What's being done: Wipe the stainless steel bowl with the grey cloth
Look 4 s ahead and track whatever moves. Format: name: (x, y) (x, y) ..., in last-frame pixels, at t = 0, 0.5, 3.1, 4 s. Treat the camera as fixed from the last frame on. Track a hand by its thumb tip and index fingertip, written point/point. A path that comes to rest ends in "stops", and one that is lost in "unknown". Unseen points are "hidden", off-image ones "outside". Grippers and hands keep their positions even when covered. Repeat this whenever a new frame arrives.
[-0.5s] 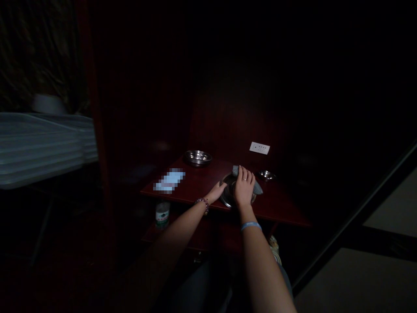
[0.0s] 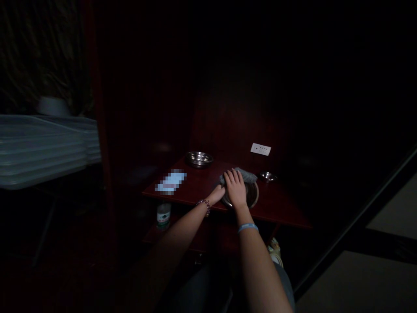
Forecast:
stainless steel bowl: hidden (239, 193) (233, 177) (238, 174)
grey cloth: (241, 177) (247, 179) (237, 187) (252, 177)
right hand: (228, 183)/(224, 173) (236, 180)/(235, 168) (239, 185)/(240, 186) (250, 184)/(252, 176)

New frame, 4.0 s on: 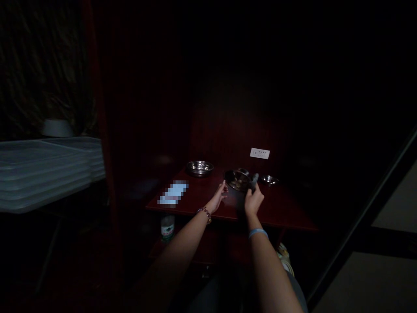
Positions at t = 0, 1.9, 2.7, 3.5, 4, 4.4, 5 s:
stainless steel bowl: (239, 181) (228, 190) (229, 194) (231, 199) (223, 191) (221, 191) (233, 184)
grey cloth: (253, 183) (236, 187) (229, 186) (237, 187) (228, 187) (224, 189) (246, 183)
right hand: (251, 190)/(253, 181) (237, 194)/(239, 178) (222, 197)/(217, 185) (237, 186)/(237, 182) (229, 191)/(228, 179) (226, 203)/(220, 188) (247, 192)/(249, 177)

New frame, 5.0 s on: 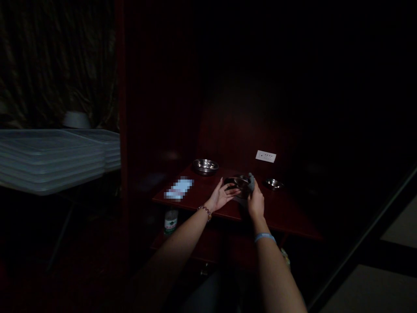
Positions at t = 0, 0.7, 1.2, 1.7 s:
stainless steel bowl: (237, 184) (246, 182) (239, 186) (238, 185)
grey cloth: (251, 184) (250, 197) (247, 198) (246, 198)
left hand: (222, 179)/(233, 186) (234, 188)/(233, 184) stops
right hand: (251, 193)/(254, 178) (250, 193)/(252, 189) (249, 188)/(250, 187) (248, 189)/(245, 192)

